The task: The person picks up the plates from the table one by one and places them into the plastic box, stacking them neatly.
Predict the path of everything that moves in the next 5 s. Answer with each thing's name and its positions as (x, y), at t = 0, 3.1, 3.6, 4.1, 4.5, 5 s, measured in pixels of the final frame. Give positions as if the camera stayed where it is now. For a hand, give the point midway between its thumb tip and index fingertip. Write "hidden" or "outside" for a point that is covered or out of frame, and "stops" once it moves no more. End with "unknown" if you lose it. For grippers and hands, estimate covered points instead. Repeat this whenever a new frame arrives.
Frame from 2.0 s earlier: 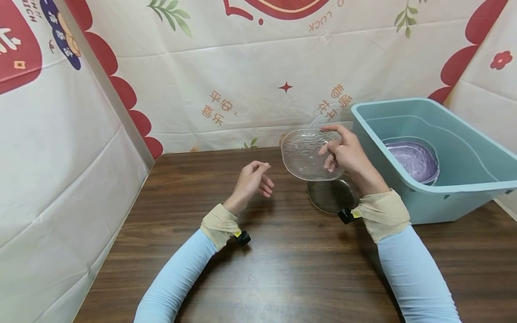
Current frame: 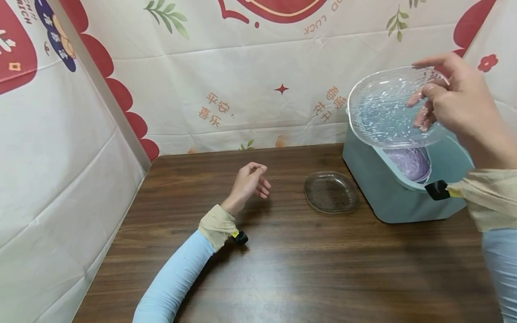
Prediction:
clear textured plate: (400, 108) hidden (402, 159) stops

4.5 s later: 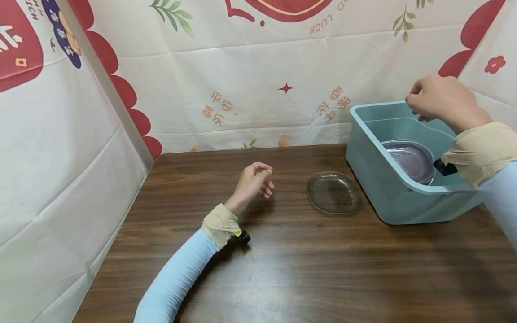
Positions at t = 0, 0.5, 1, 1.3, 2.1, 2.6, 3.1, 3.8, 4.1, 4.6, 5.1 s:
smoky gray transparent plate: (334, 193) (334, 193) (334, 193) (334, 193) (334, 193) (334, 193) (334, 193) (335, 193) (336, 192) (332, 190) (320, 190)
left hand: (281, 170) (280, 170) (279, 167) (278, 167) (278, 172) (286, 179) (305, 175) (323, 180) (322, 182) (317, 177) (308, 176)
right hand: (419, 103) (366, 110) (325, 141) (317, 152) (317, 155) (318, 154) (324, 149) stops

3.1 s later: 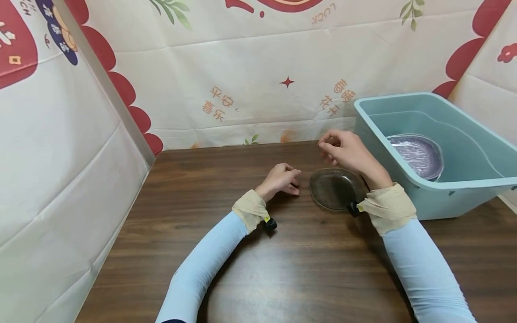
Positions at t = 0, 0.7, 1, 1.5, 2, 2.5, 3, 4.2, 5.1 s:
smoky gray transparent plate: (337, 189) (339, 190) (340, 190) (336, 187) (323, 187) (308, 188) (298, 184) (297, 170) (326, 144)
left hand: (307, 171) (326, 176) (326, 178) (321, 173) (311, 172) (296, 174) (286, 169) (283, 155) (285, 158)
right hand: (328, 146) (329, 145) (330, 144) (329, 144) (329, 143) (329, 145) (322, 158) (312, 152) (341, 124)

